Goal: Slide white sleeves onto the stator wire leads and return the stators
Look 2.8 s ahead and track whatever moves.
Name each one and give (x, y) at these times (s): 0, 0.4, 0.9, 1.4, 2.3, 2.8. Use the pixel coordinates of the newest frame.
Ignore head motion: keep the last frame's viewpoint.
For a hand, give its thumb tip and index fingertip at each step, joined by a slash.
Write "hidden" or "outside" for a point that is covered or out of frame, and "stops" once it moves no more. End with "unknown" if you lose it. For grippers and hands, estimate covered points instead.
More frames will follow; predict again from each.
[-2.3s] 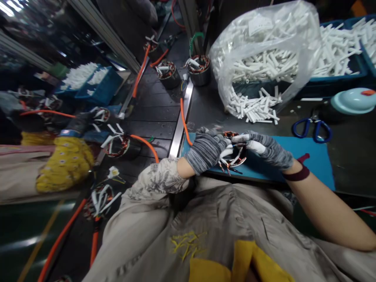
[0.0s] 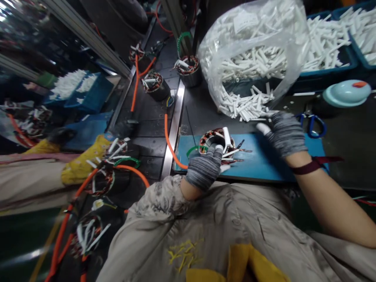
copper-wound stator with orange cable: (215, 149) (219, 147) (219, 142) (217, 141) (215, 148) (217, 147)
white sleeve: hidden (271, 115) (257, 145) (238, 146) (245, 142) (245, 142)
white sleeve: hidden hidden hidden hidden (258, 119) (254, 153)
left hand: (225, 164)/(218, 146) (221, 168)/(219, 152) (217, 166)/(222, 158) (221, 160)/(226, 148) (221, 165)/(228, 158) (223, 166)/(226, 159)

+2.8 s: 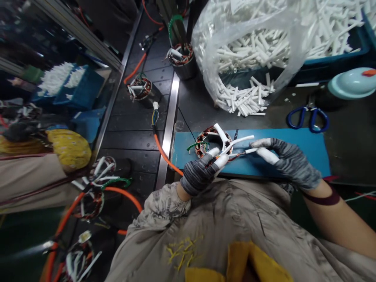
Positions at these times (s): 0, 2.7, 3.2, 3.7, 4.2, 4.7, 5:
copper-wound stator with orange cable: (213, 146) hidden hidden (100, 191) stops
copper-wound stator with orange cable: (142, 90) (142, 90) (147, 109) (177, 132) (218, 154) (224, 149) (218, 152)
left hand: (220, 164)/(224, 157) (140, 127)/(121, 117) (159, 102)/(152, 98) (193, 144)/(185, 134) (218, 152)/(231, 144) (233, 146)/(230, 141) (216, 147)/(218, 140)
right hand: (257, 151)/(251, 148) (280, 156)/(275, 152) (277, 155)/(274, 150) (277, 155)/(273, 150) (239, 161)/(229, 152) (241, 150)/(233, 143) (231, 163)/(222, 149)

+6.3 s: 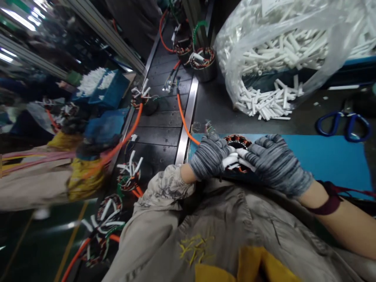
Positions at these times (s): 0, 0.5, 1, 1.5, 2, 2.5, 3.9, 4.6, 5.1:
copper-wound stator with orange cable: (237, 154) (237, 155) (227, 148) (228, 147) stops
white sleeve: hidden hidden hidden (284, 127) (268, 154) (249, 147) (255, 145) stops
white sleeve: hidden hidden hidden hidden hidden hidden (269, 158) (265, 160) (262, 166)
left hand: (235, 155)/(229, 149) (224, 168)/(230, 143) (234, 164)/(224, 147) (224, 166)/(230, 160) (225, 164)/(232, 154) (226, 165)/(233, 154) (227, 165)/(233, 158) stops
right hand: (242, 156)/(240, 154) (256, 166)/(255, 156) (274, 125)/(280, 119) (286, 134)/(284, 126) (268, 156)/(266, 151) (254, 146)/(245, 144) (269, 159)/(263, 156) (264, 162)/(259, 155) (261, 168)/(257, 162)

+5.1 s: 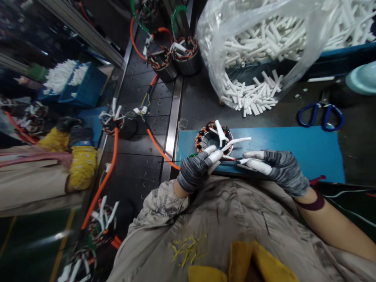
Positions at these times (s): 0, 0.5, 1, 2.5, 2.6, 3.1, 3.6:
white sleeve: (247, 168) (247, 168) (250, 148) (277, 133) stops
white sleeve: (248, 161) (269, 145) hidden (252, 120) stops
white sleeve: hidden hidden hidden hidden hidden outside (249, 151)
right hand: (247, 162)/(244, 156) (272, 144)/(270, 137) (248, 150)/(250, 149) unknown

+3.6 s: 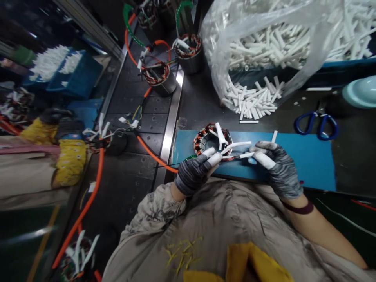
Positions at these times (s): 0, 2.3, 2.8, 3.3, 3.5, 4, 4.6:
copper-wound stator with orange cable: (212, 143) (33, 259) stops
copper-wound stator with orange cable: (159, 78) (151, 89) (147, 111) (189, 145) (216, 151) (221, 148) (227, 150)
left hand: (214, 163)/(219, 156) (167, 109)/(158, 95) (170, 116)/(158, 113) (209, 151)/(196, 138) (220, 193)/(229, 175) (206, 121)/(206, 107) (198, 151)/(201, 137)
right hand: (253, 152)/(256, 146) (264, 131)/(270, 117) (255, 155)/(252, 146) (256, 155)/(252, 146) (258, 156)/(256, 149) (212, 167)/(204, 162) (262, 131)/(256, 123)

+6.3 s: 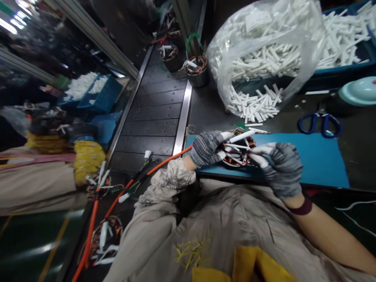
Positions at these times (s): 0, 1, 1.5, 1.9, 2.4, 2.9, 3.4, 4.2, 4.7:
copper-wound stator with orange cable: (238, 148) (239, 148) (237, 144) (236, 145) (237, 145) (238, 144) (241, 150) (241, 155) (241, 155)
left hand: (227, 149)/(232, 134) (227, 153)/(229, 136) (238, 155)/(233, 138) (244, 168)/(240, 143) (241, 166)/(236, 145) (231, 145)/(229, 132) (232, 141)/(224, 139) (231, 153)/(227, 148) unknown
right hand: (250, 153)/(248, 151) (248, 166)/(248, 158) (247, 143)/(243, 160) (245, 164)/(253, 175) (243, 165)/(246, 170) (264, 133)/(265, 131) (260, 143)/(253, 139) (249, 156)/(234, 149) (254, 159)/(238, 154)

